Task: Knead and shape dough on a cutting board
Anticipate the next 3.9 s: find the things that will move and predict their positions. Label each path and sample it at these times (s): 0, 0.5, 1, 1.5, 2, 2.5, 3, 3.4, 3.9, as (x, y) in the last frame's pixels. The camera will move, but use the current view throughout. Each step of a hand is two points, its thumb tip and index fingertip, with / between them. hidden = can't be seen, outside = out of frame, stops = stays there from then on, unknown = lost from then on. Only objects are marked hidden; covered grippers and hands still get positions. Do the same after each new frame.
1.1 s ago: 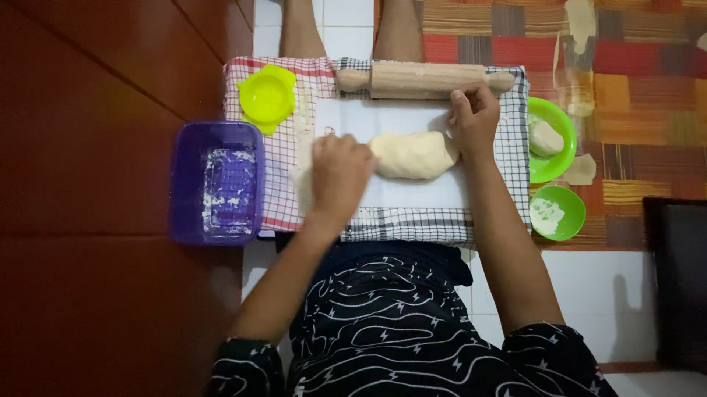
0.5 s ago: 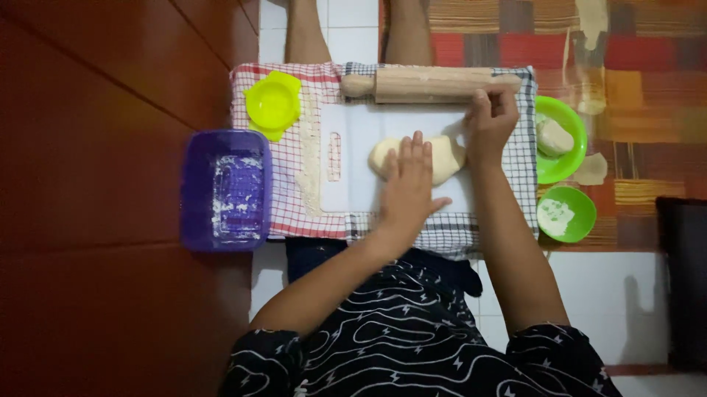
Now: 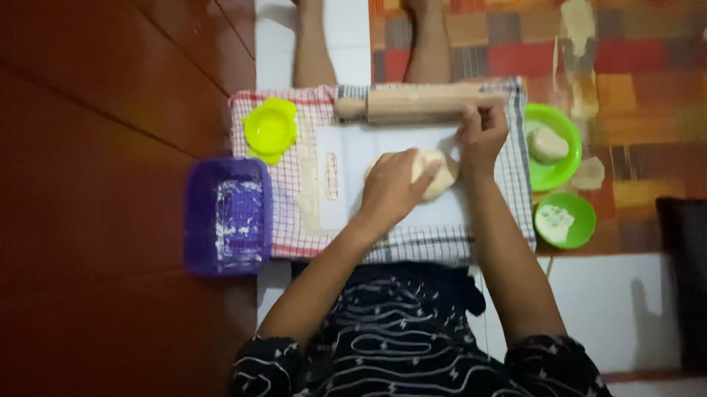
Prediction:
left hand: (440, 175)/(422, 162) (462, 153)/(458, 146) (476, 162)/(457, 151) (382, 134)/(388, 136) (396, 190)/(399, 183) (380, 171)/(351, 147) (381, 166)/(354, 142) (319, 152)/(291, 130) (300, 150)/(263, 104)
right hand: (470, 108)/(470, 113) (485, 106)/(482, 111) (475, 109)/(476, 115) (474, 106)/(466, 116) (477, 104)/(476, 107) (424, 166)/(434, 145) (424, 159)/(435, 143) (434, 154)/(444, 137) (433, 158)/(437, 143)

